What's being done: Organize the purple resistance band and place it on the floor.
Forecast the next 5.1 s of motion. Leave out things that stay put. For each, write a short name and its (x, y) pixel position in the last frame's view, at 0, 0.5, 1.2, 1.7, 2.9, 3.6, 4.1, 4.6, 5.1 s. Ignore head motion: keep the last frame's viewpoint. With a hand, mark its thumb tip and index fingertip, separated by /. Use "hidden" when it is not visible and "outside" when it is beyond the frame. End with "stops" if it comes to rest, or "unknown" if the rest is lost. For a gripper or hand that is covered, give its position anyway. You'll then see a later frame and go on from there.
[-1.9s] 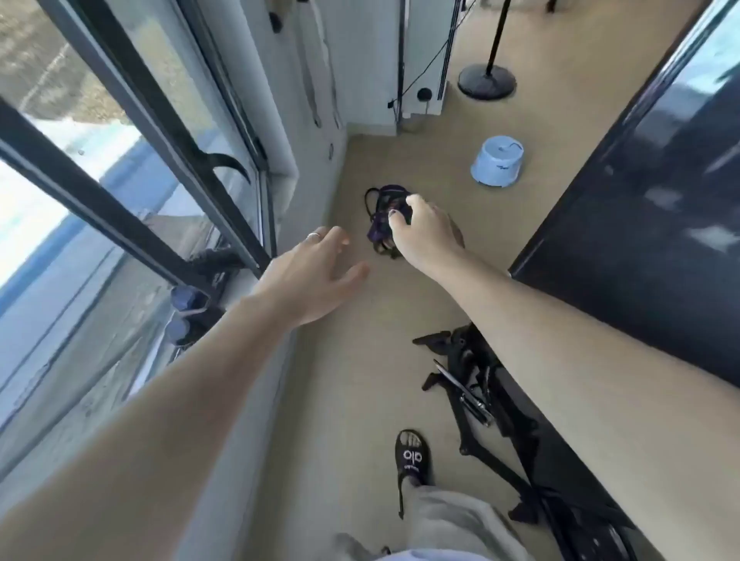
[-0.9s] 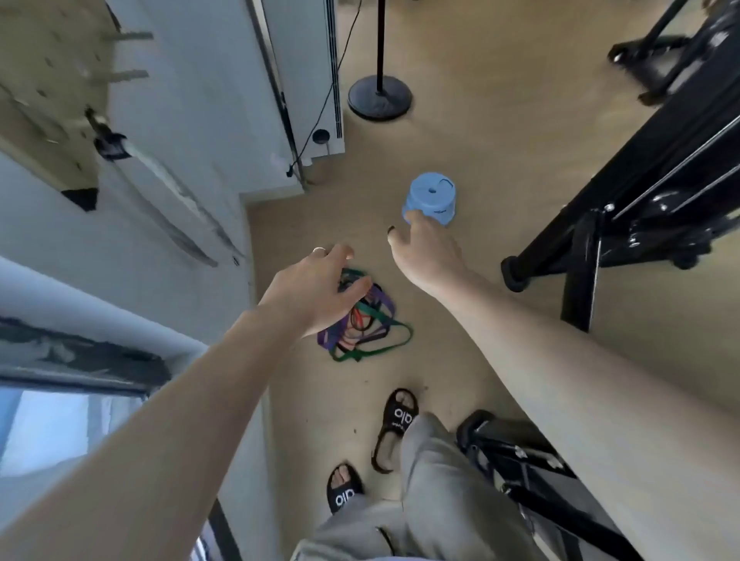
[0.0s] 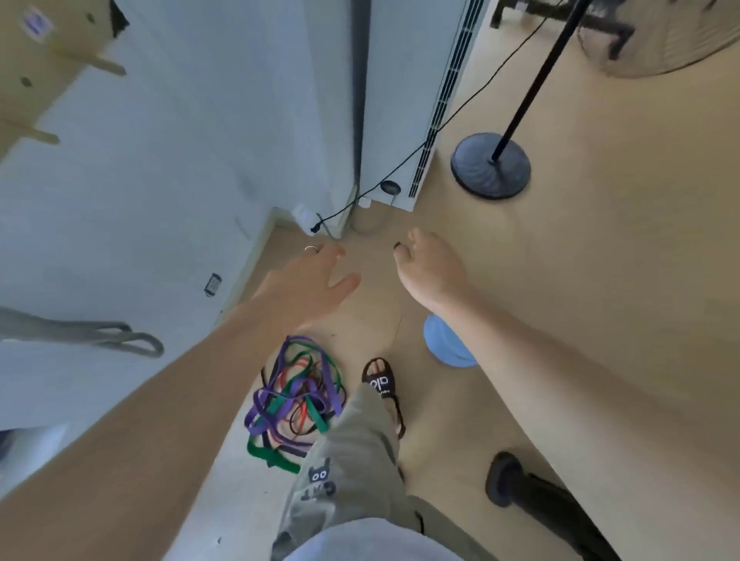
purple resistance band: (295, 397) (295, 397) (295, 397) (295, 397) (311, 336) (310, 343) (301, 342) (301, 341) (310, 348)
left hand: (357, 271)/(343, 252) (312, 195)/(296, 195) (302, 301)/(294, 311) (319, 339)/(309, 344) (334, 310)/(328, 317) (307, 321)/(311, 320) (308, 313)/(311, 317) (311, 303)/(307, 305) (321, 309)/(313, 307)
right hand: (403, 243)/(411, 243) (330, 163)/(336, 171) (290, 291)/(286, 291) (327, 335)/(316, 345) (315, 311)/(321, 301) (294, 317)/(297, 308) (289, 307)/(292, 301) (288, 271)/(291, 269) (310, 308)/(309, 315)

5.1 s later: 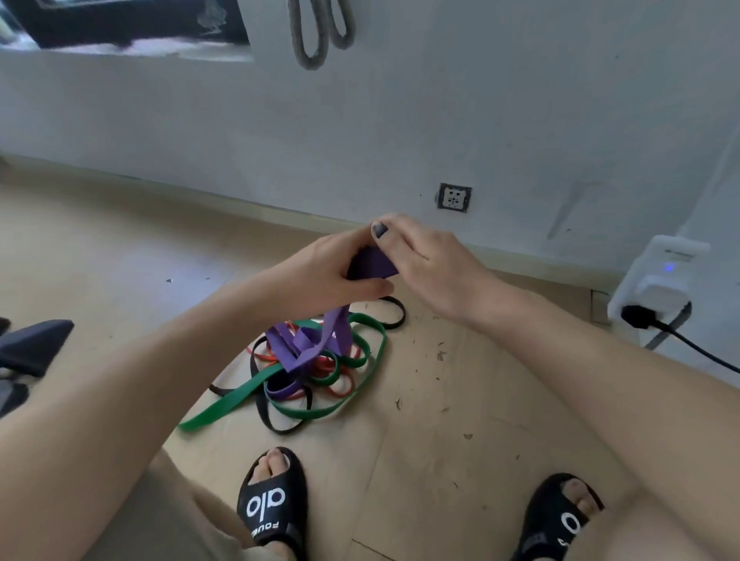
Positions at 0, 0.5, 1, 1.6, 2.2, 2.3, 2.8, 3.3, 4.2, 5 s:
purple resistance band: (335, 318) (371, 286) (352, 309) (373, 262) (365, 256) (356, 299) (372, 244) (362, 270) (378, 237) (393, 222)
left hand: (390, 283)/(392, 261) (384, 302)/(377, 283) (379, 275)/(380, 266) (371, 306)/(354, 278) (377, 274)/(370, 256) (378, 276)/(369, 260) (346, 278)/(340, 271) (376, 283)/(363, 270) (369, 253)/(358, 257) (348, 260)/(344, 262)
right hand: (375, 227)/(363, 241) (401, 201)/(402, 200) (383, 217)/(371, 245) (412, 177)/(418, 187) (370, 214)/(353, 244) (357, 227)/(350, 256) (417, 206)/(420, 212) (353, 235)/(360, 270) (403, 222)/(420, 272) (418, 189)/(438, 216)

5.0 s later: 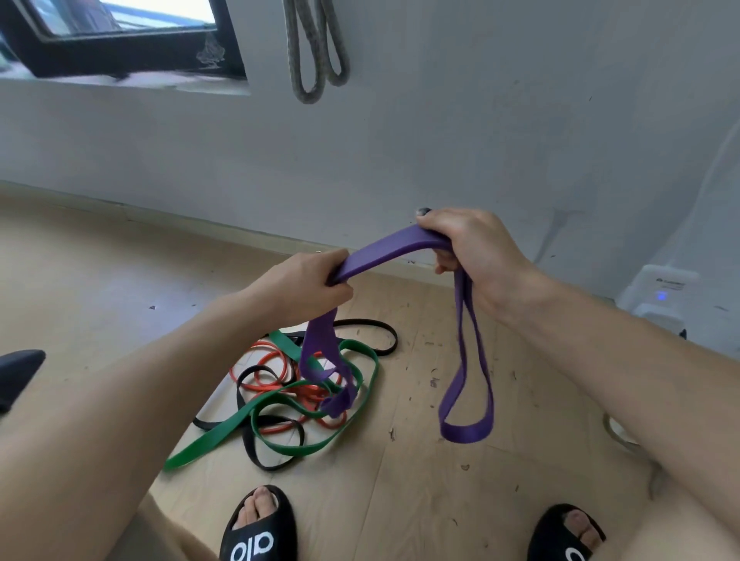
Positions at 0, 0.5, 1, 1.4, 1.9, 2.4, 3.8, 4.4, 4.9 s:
purple resistance band: (387, 248) (388, 282) (404, 270) (395, 274) (415, 259) (406, 298) (428, 349) (450, 335) (454, 334)
left hand: (346, 285)/(342, 287) (389, 292)/(385, 293) (381, 315)/(366, 305) (391, 296)/(368, 297) (391, 333)/(365, 317) (399, 318)/(368, 312) (372, 325)/(375, 303) (314, 320)/(329, 309) (295, 285)/(289, 280)
right hand: (416, 216)/(437, 241) (383, 251)/(387, 296) (402, 239)/(426, 271) (395, 245)/(406, 290) (415, 223)/(442, 260) (418, 272)/(413, 311) (377, 276)/(407, 303) (413, 255)/(438, 271) (411, 265)/(442, 276)

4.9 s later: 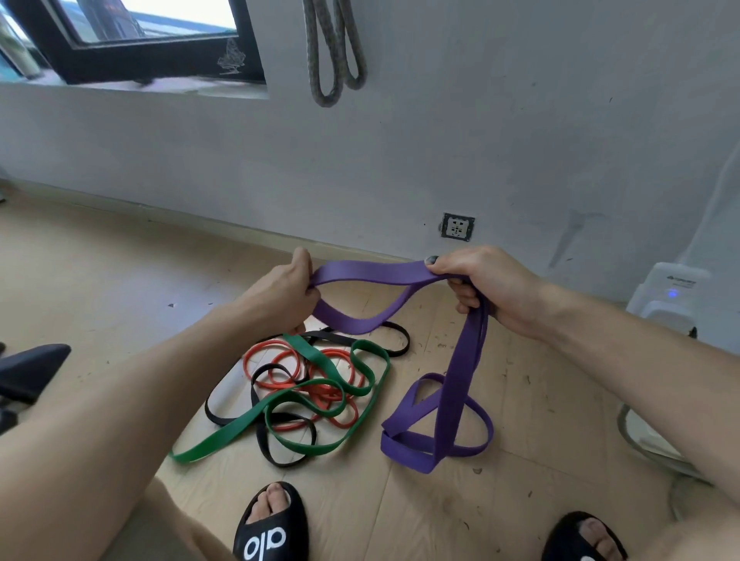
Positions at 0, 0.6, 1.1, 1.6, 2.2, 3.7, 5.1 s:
purple resistance band: (469, 335) (427, 375) (424, 309) (416, 290) (406, 303) (423, 267) (423, 314)
left hand: (312, 285)/(306, 279) (393, 334)/(386, 317) (368, 287)/(358, 290) (392, 326)/(391, 293) (383, 303)/(382, 290) (367, 348)/(366, 336) (422, 317)/(424, 289)
right hand: (427, 266)/(458, 277) (400, 356)/(397, 326) (425, 346)/(423, 330) (408, 303)/(395, 272) (426, 342)/(415, 313) (431, 281)/(428, 250) (418, 273)/(414, 227)

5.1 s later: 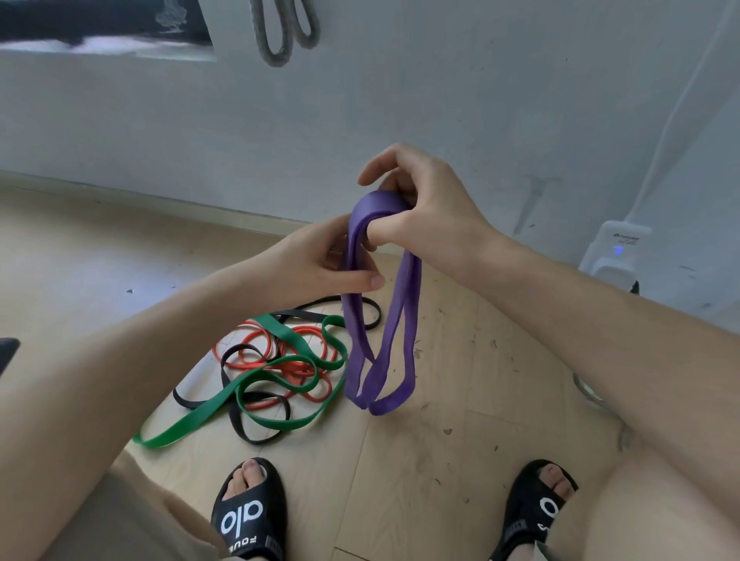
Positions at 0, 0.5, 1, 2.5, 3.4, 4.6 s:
purple resistance band: (379, 278) (391, 318) (371, 300) (338, 312) (354, 260) (360, 266)
left hand: (379, 281)/(381, 253) (411, 297)/(402, 250) (405, 278)/(374, 273) (365, 267)/(363, 261) (367, 289)/(363, 267) (378, 300)/(376, 273)
right hand: (371, 234)/(364, 186) (353, 204)/(362, 185) (374, 191)/(388, 173) (331, 220)/(336, 211) (354, 209)/(376, 210) (361, 188)/(382, 195)

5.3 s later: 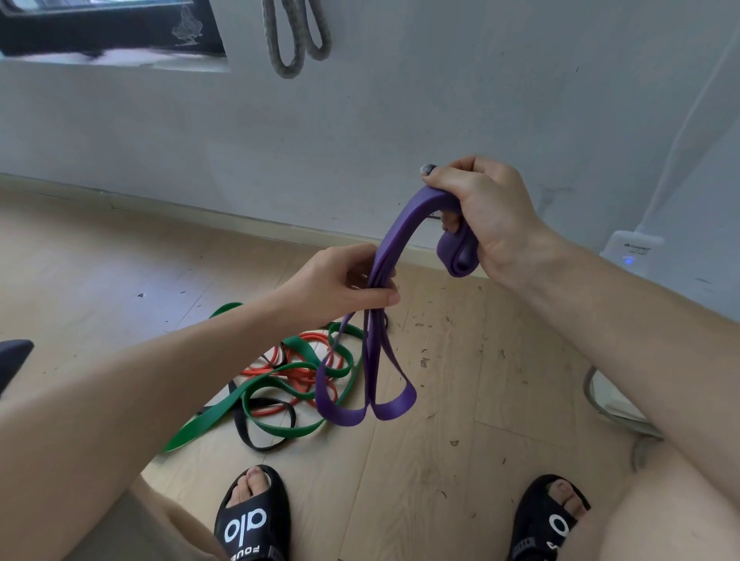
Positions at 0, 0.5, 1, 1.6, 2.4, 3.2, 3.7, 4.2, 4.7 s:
purple resistance band: (385, 260) (395, 252) (385, 237) (375, 306) (310, 319) (39, 447) (26, 513) (69, 492) (60, 505)
left hand: (393, 295)/(391, 280) (390, 301)/(381, 284) (362, 274)/(363, 272) (336, 344)/(324, 326) (249, 351)/(247, 336) outside outside (48, 550)/(32, 545) outside
right hand: (424, 170)/(439, 180) (464, 170)/(477, 176) (465, 194)/(476, 207) (455, 258)/(473, 267) (431, 315)/(425, 317) (154, 392)/(153, 392) (103, 435)/(106, 422) (114, 413)/(116, 406) (138, 407)/(110, 406)

